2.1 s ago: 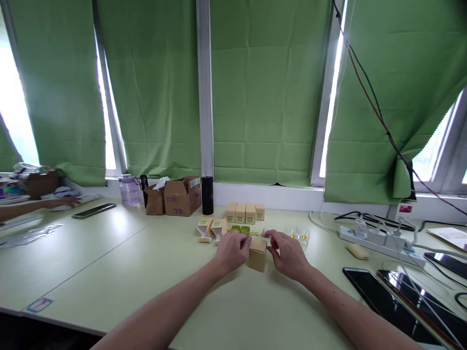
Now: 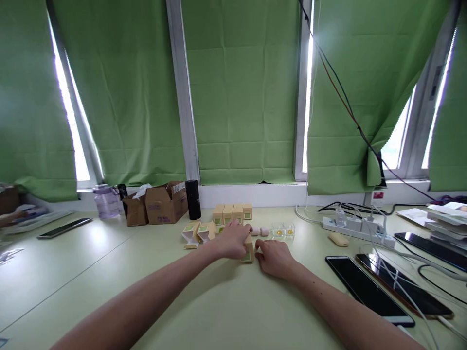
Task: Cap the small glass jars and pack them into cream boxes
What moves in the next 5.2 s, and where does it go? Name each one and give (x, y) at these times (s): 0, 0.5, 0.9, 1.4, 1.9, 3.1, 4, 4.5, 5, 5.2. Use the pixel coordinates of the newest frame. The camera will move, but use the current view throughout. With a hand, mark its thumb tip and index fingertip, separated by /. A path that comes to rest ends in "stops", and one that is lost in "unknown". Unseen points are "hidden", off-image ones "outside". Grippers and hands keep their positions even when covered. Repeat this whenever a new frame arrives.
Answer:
small cream box: (248, 250) (251, 212) (250, 210) (244, 215) stops
green square cap: (232, 231) (232, 231) (232, 231) (232, 231) (232, 231) (232, 231) (232, 233) (234, 240) (247, 237) (246, 236)
left hand: (245, 249)/(252, 236) (249, 216)/(255, 209) (254, 226)/(258, 216) (262, 226)/(258, 218) (263, 220)/(258, 215) (226, 240)/(230, 236) (228, 239)/(229, 239) (229, 244)/(230, 248) (238, 245)/(242, 247) (237, 243)/(241, 230)
right hand: (260, 254)/(259, 251) (259, 254)/(258, 251) (258, 254)/(257, 251) (258, 255)/(256, 251) (258, 255)/(256, 251) (257, 255)/(255, 252) (256, 256)/(254, 253) (256, 254)/(251, 245) (252, 245)/(250, 227) (251, 243)/(251, 225)

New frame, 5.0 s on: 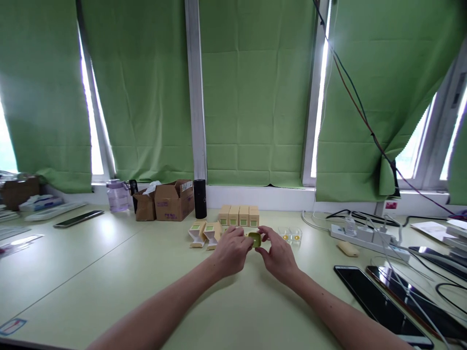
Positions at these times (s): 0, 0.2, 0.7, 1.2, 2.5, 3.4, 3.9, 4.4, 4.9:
green square cap: (255, 239) (254, 238) (250, 241) (250, 241) (251, 241) (240, 236) (237, 234) stops
left hand: (247, 247)/(251, 249) (246, 245)/(251, 232) (242, 247)/(248, 237) (246, 248)/(247, 236) (241, 244)/(249, 231) (240, 244)/(243, 229) (236, 243)/(236, 227) stops
right hand: (260, 248)/(259, 230) (260, 246)/(260, 228) (256, 250)/(257, 231) (254, 253)/(254, 232) (255, 250)/(253, 235) (259, 251)/(255, 253) (257, 247)/(255, 250) (249, 234)/(248, 236) (258, 257)/(251, 256)

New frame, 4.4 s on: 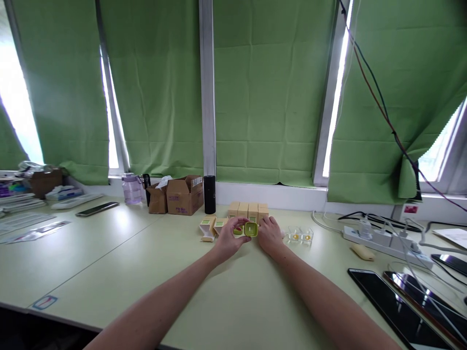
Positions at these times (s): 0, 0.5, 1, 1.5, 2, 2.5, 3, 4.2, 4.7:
green square cap: (251, 229) (250, 228) (254, 231) (256, 233) (258, 235) (259, 238) stops
left hand: (250, 239)/(249, 222) (251, 237)/(248, 221) (254, 240)/(252, 225) (256, 243)/(255, 227) (258, 246)/(258, 229) (260, 248)/(261, 233) (261, 250)/(262, 234) (262, 252)/(265, 236) (261, 248)/(263, 233)
right hand: (260, 230)/(258, 233) (269, 254)/(263, 252) (269, 239)/(266, 242) (268, 233)/(266, 236) (265, 237)/(266, 236) (267, 240)/(262, 237) (269, 240)/(263, 240) (270, 244)/(263, 247) (269, 250)/(259, 230)

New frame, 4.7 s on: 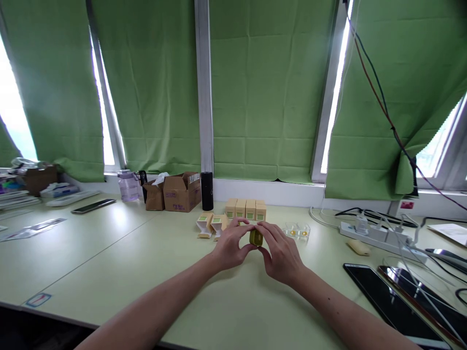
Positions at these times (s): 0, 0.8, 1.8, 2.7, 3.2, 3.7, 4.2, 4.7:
left hand: (256, 245)/(259, 229) (251, 235)/(252, 237) (253, 234)/(251, 239) (252, 234)/(251, 239) (251, 234)/(250, 238) (250, 234)/(249, 238) (249, 233)/(248, 238) (254, 240)/(255, 223)

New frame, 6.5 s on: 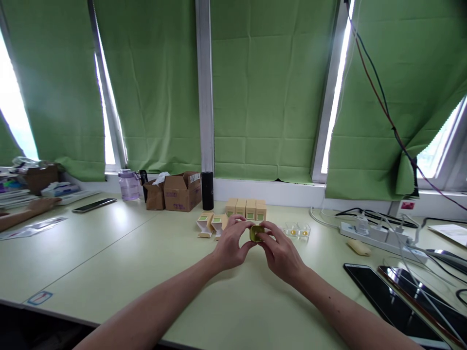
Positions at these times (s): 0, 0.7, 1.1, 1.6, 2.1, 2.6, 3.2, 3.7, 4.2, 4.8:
green square cap: (257, 233) (258, 229) (259, 232) (259, 236) (257, 236) (248, 222) (246, 223) stops
small gold wire loop: hidden hidden hidden (260, 237) (254, 234) (245, 222) hidden hidden hidden hidden
pale pink rounded insert: hidden hidden hidden hidden hidden (277, 229) (274, 229) (270, 226) (268, 226) (266, 230)
left hand: (254, 242)/(256, 227) (251, 236)/(256, 223) (251, 239)/(258, 224) (257, 243)/(260, 229) (259, 245)/(260, 231) (250, 227)/(249, 216) (248, 231)/(245, 218) (248, 238)/(243, 219) stops
right hand: (264, 240)/(254, 236) (263, 235)/(259, 229) (265, 226)/(260, 236) (267, 225)/(262, 240) (266, 228)/(263, 245) (262, 250)/(262, 255) (282, 232)/(274, 227) (275, 229)/(272, 226) (273, 223)/(268, 225) (265, 237)/(265, 225)

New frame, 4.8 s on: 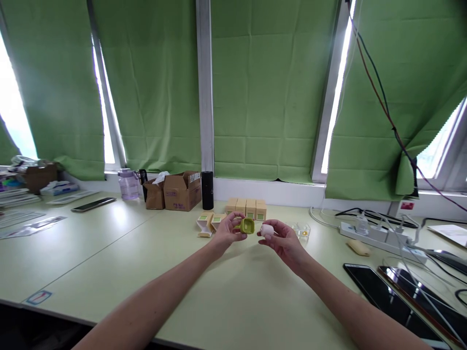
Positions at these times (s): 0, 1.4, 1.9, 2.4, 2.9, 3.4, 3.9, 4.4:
green square cap: (247, 226) (254, 234) (255, 236) (256, 236) (258, 232) (254, 235) (255, 231) (255, 230)
pale pink rounded insert: (267, 230) (262, 235) (262, 236) (263, 234) (265, 235) (259, 237) stops
left hand: (251, 237)/(244, 219) (252, 244)/(254, 227) (253, 245)/(256, 229) (257, 246)/(256, 230) (260, 239)/(257, 228) (254, 230)/(261, 235) (260, 235)/(263, 226) (259, 235)/(263, 225)
right hand: (266, 237)/(265, 225) (259, 235)/(258, 235) (259, 234)/(257, 237) (260, 232)/(257, 237) (264, 229)/(261, 242) (260, 243)/(257, 230) stops

